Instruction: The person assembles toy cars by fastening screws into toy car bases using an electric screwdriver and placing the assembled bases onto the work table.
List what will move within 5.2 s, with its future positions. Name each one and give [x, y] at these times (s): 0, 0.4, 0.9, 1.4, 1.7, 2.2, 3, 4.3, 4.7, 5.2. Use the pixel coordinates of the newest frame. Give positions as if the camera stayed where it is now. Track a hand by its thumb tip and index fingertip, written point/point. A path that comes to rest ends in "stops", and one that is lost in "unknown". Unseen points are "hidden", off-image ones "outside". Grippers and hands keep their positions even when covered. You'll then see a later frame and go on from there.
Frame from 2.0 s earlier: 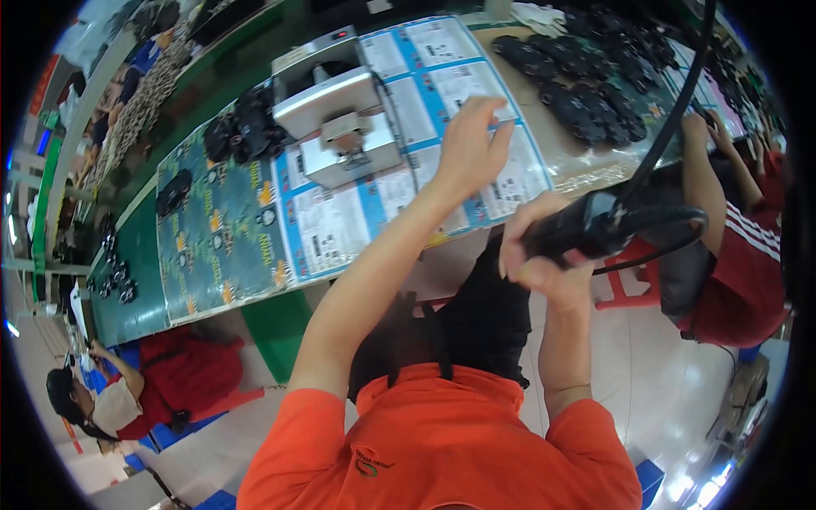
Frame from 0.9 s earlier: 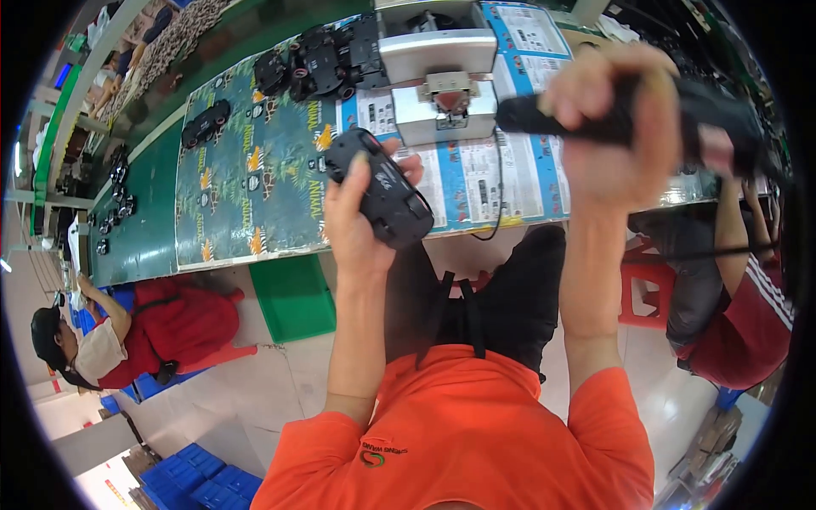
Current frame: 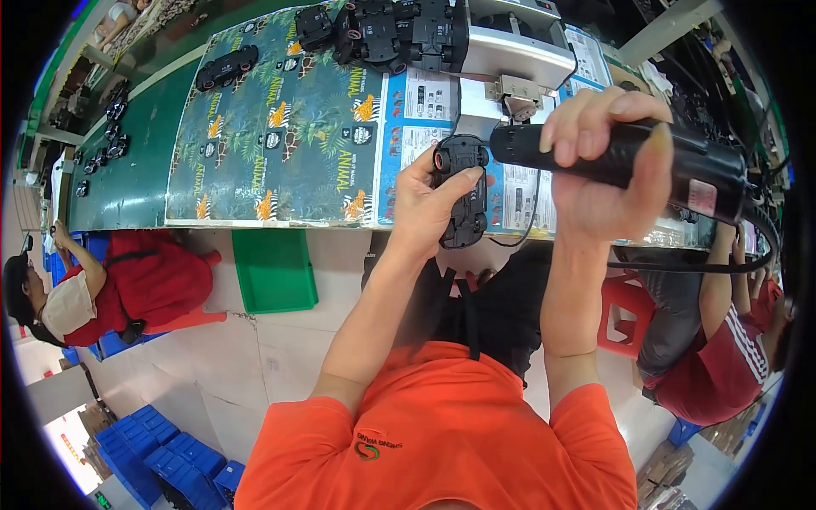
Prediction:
black electric screwdriver: [621, 156] [598, 181] [601, 168] [620, 82] [623, 151] [586, 215] [571, 217] [656, 217] [678, 281] [703, 294]
black toy car: [460, 191] [461, 194] [460, 194] [439, 176] [436, 175] [435, 174] [438, 170] hidden hidden hidden
black toy car: [676, 188] [676, 188] [676, 188] [676, 188] [676, 188] [676, 188] [676, 188] [676, 188] [653, 185] [613, 187]
left hand: [480, 173]/[478, 156] [478, 176]/[477, 158] [470, 169]/[472, 154] [449, 179]/[437, 134] [451, 174]/[438, 133] [452, 174]/[444, 135] [455, 172]/[448, 135] [531, 176]/[556, 158] [656, 191]/[633, 144] [611, 187]/[604, 156]
right hand: [669, 157]/[621, 113] [598, 182]/[566, 144] [645, 178]/[593, 130] [575, 18]/[578, 42] [638, 120]/[585, 109] [584, 228]/[538, 179] [512, 274]/[532, 217] [615, 200]/[628, 192] [645, 279]/[662, 259] [714, 303]/[702, 265]

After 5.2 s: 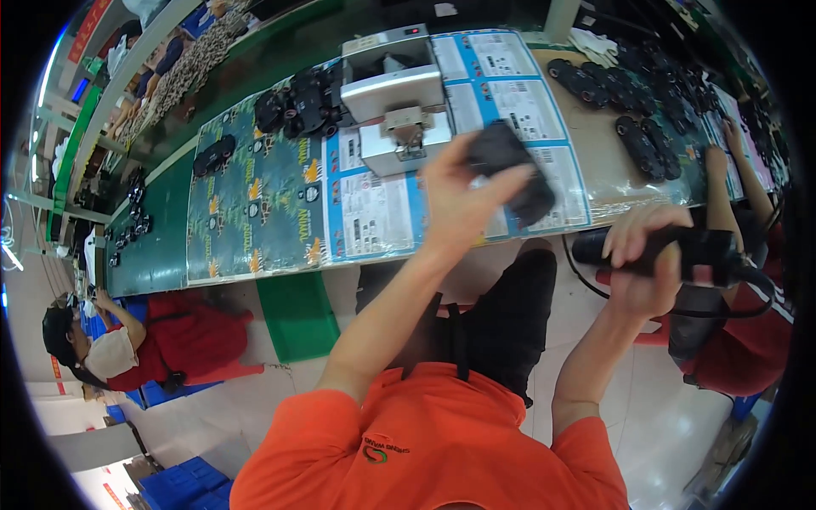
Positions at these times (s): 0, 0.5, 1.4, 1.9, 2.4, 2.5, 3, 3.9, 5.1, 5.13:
black electric screwdriver: [657, 251] [356, 85] [409, 161] [392, 183] [426, 86] [418, 81] [422, 185] [406, 218] [568, 200] [564, 208]
black toy car: [511, 172] [346, 215] [360, 221] [357, 223] [343, 212] [342, 212] [345, 210] [344, 208] hidden hidden
left hand: [520, 173]/[506, 146] [366, 192]/[375, 182] [400, 202]/[401, 189] [396, 203]/[398, 189] [379, 209]/[367, 175] [379, 209]/[368, 175] [385, 202]/[373, 172] [382, 202]/[372, 173] [445, 194]/[448, 169] [471, 183]/[477, 160]
right hand: [671, 258]/[650, 217] [315, 82]/[336, 80] [404, 144]/[393, 141] [369, 186]/[376, 165] [412, 57]/[398, 59] [376, 56]/[387, 70] [445, 154]/[405, 153] [364, 260]/[379, 218] [529, 202]/[534, 187] [519, 219]/[527, 200]

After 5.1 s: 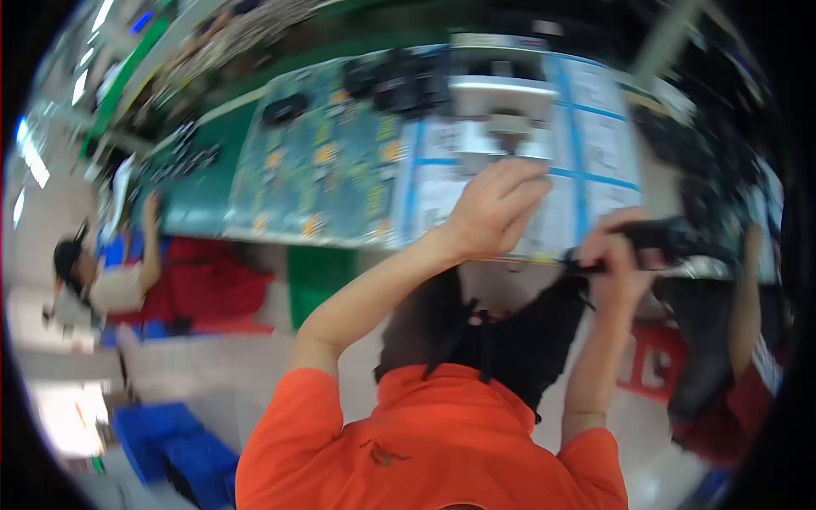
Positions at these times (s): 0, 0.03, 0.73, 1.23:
black electric screwdriver: [637, 244] [632, 250] [638, 309] [704, 225]
black toy car: [658, 133] [658, 133] [649, 130] [451, 210]
left hand: [522, 208]/[533, 185] [548, 204]/[561, 184] [659, 133]/[636, 101] [427, 182]/[450, 167]
right hand: [604, 237]/[611, 224] [591, 250]/[602, 235] [592, 348]/[618, 313] [703, 201]/[690, 176]

